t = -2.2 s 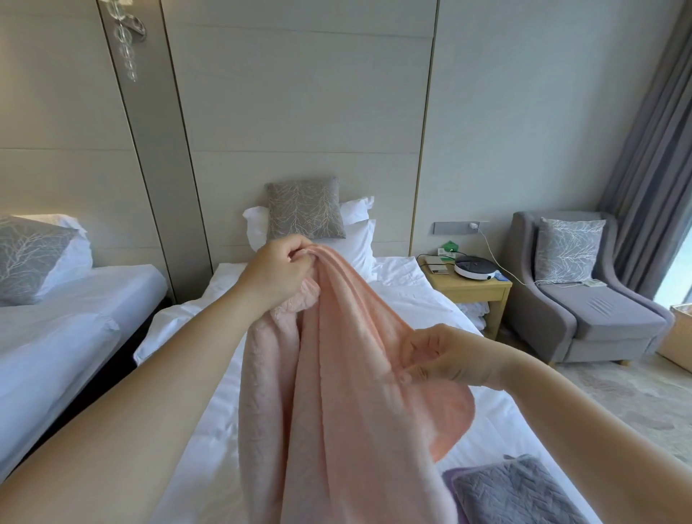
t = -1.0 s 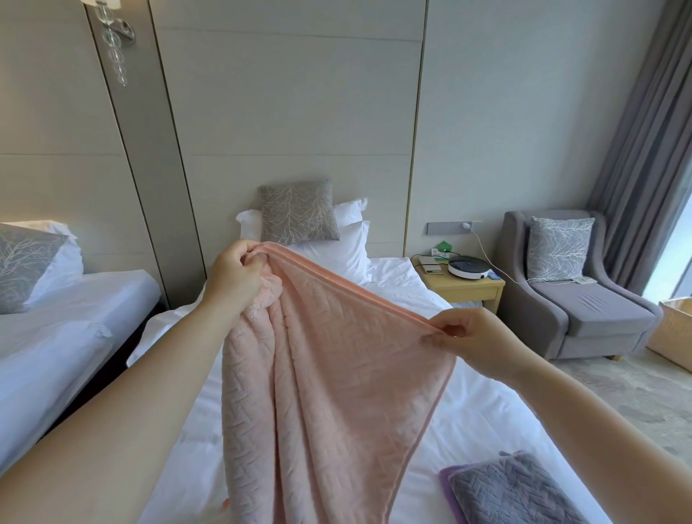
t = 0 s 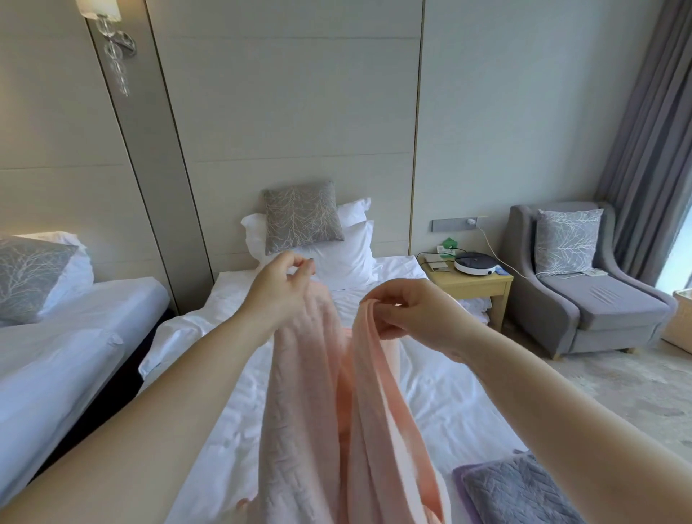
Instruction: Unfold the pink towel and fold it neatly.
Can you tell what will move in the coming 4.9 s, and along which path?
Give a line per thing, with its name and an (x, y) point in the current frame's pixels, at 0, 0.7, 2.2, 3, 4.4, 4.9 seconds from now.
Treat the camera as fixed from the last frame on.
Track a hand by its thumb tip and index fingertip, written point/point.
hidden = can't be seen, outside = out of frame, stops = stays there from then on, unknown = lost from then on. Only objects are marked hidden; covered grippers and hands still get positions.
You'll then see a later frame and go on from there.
pink towel: (341, 421) (340, 413) (334, 391) (325, 379) (316, 443) outside
left hand: (312, 259)/(313, 267) (321, 276)/(323, 275) (216, 283)/(226, 277) (213, 275)/(225, 268) outside outside
right hand: (371, 309)/(361, 309) (344, 310)/(350, 306) (416, 287)/(413, 273) (390, 264)/(393, 252) outside/(399, 518) outside

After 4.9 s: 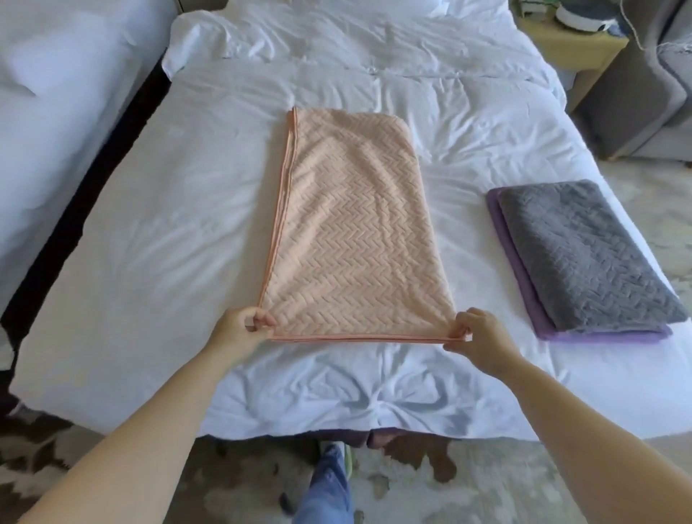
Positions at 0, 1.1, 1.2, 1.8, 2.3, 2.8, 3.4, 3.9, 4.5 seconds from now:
pink towel: (355, 227) (356, 264) (356, 264) (356, 264) (351, 247) (349, 255) (351, 251) (350, 250) (347, 244)
left hand: (273, 334)/(273, 328) (326, 265)/(318, 244) (337, 245)/(329, 224) (324, 193)/(321, 187) (304, 121)/(283, 117) (301, 127)/(300, 134) (304, 124)/(303, 128) (312, 136)/(308, 137) (305, 118)/(302, 113)
right hand: (445, 352)/(454, 343) (400, 252)/(413, 232) (373, 238)/(383, 215) (373, 188)/(382, 171) (384, 142)/(384, 137) (388, 148)/(393, 154) (410, 129)/(398, 115) (404, 117)/(394, 118) (404, 123)/(407, 118)

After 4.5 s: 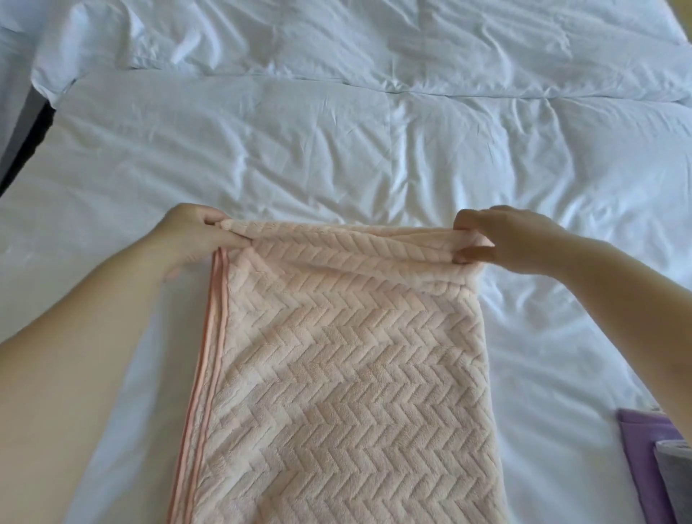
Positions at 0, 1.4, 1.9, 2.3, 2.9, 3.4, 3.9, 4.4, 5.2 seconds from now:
pink towel: (344, 384) (342, 363) (344, 374) (351, 357) (348, 390) stops
left hand: (251, 246)/(245, 236) (223, 223)/(227, 216) (240, 226)/(240, 228) (226, 215)/(224, 204) (329, 267)/(330, 234) (325, 330)/(318, 290) (299, 431)/(293, 384) outside/(246, 512) outside
right hand: (452, 255)/(457, 235) (445, 220)/(449, 219) (443, 242)/(446, 242) (448, 204)/(459, 202) (397, 235)/(401, 210) (371, 326)/(384, 283) (384, 434)/(405, 381) outside/(461, 520) outside

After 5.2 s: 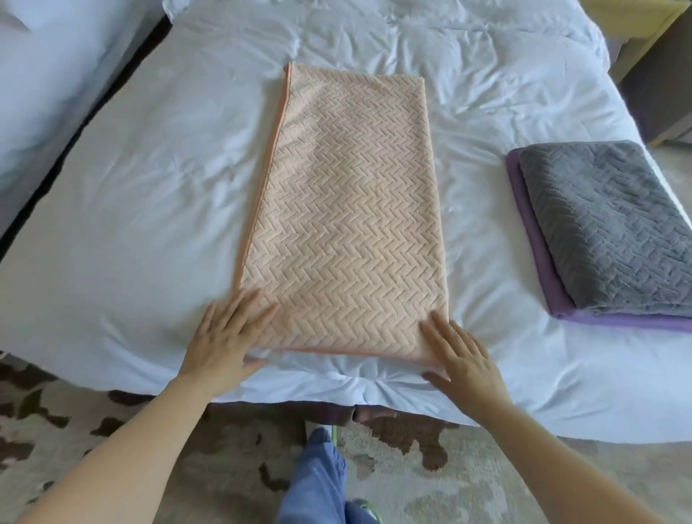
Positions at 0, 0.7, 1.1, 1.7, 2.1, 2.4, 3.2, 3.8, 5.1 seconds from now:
pink towel: (348, 211) (355, 175) (354, 175) (352, 151) (352, 151) (352, 151) (368, 109) (365, 118) (361, 131)
left hand: (267, 365)/(268, 310) (244, 173)/(245, 164) (273, 116)/(267, 128) (338, 150)/(344, 133) (304, 176)/(297, 160) (288, 232)/(291, 185) (279, 52)/(280, 68) (288, 79)/(289, 86) (348, 118)/(342, 100)
right hand: (421, 378)/(426, 324) (468, 200)/(469, 219) (441, 128)/(439, 141) (373, 154)/(373, 132) (413, 178)/(425, 156) (412, 236)/(419, 183) (459, 59)/(448, 81) (434, 102)/(435, 97) (384, 121)/(395, 101)

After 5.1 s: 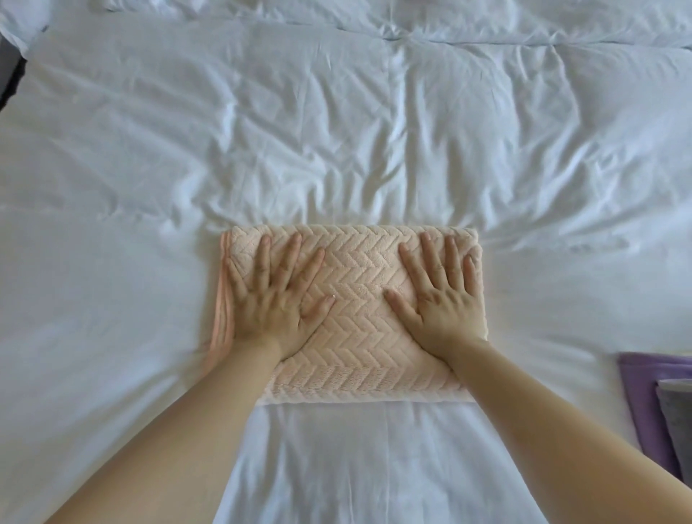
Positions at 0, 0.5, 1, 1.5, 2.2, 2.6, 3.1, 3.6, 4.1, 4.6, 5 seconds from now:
pink towel: (351, 313) (351, 313) (363, 318) outside outside outside outside outside outside outside outside
gray towel: (677, 423) (677, 423) (677, 423) (677, 423) (677, 423) (677, 423) (677, 423) (677, 423) (677, 423) (686, 485) outside
purple towel: (645, 405) (645, 405) (645, 405) (645, 405) (645, 405) (645, 405) (645, 405) (645, 405) (645, 405) outside outside
left hand: (327, 292)/(313, 243) (276, 300)/(245, 253) (267, 302)/(228, 248) outside outside outside outside outside outside outside outside
right hand: (392, 288)/(410, 242) (440, 285)/(490, 238) (465, 293)/(510, 254) outside outside outside outside outside outside outside outside

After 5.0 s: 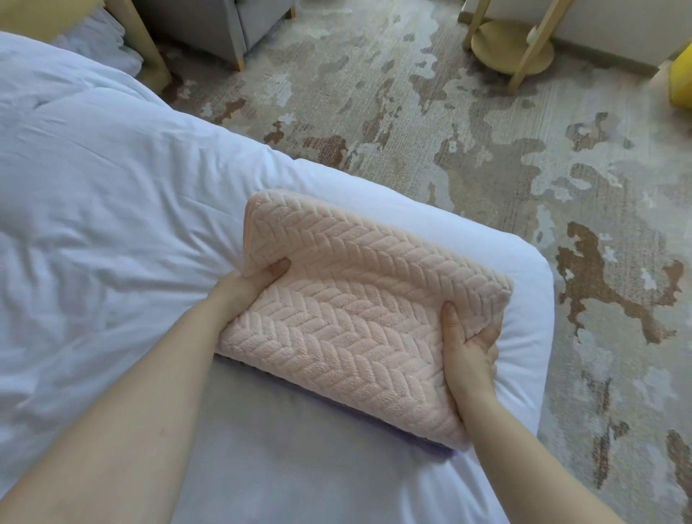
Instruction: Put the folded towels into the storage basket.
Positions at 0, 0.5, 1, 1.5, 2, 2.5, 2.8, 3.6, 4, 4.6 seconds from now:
pink towel: (362, 319) (373, 337) outside outside outside outside outside outside outside outside
purple towel: (389, 432) (432, 475) outside outside outside outside outside outside outside outside
left hand: (286, 258)/(267, 270) (265, 291)/(245, 301) (490, 436)/(378, 376) outside outside outside outside outside outside outside
right hand: (448, 306)/(497, 303) (489, 309)/(471, 337) outside outside outside outside outside outside outside outside

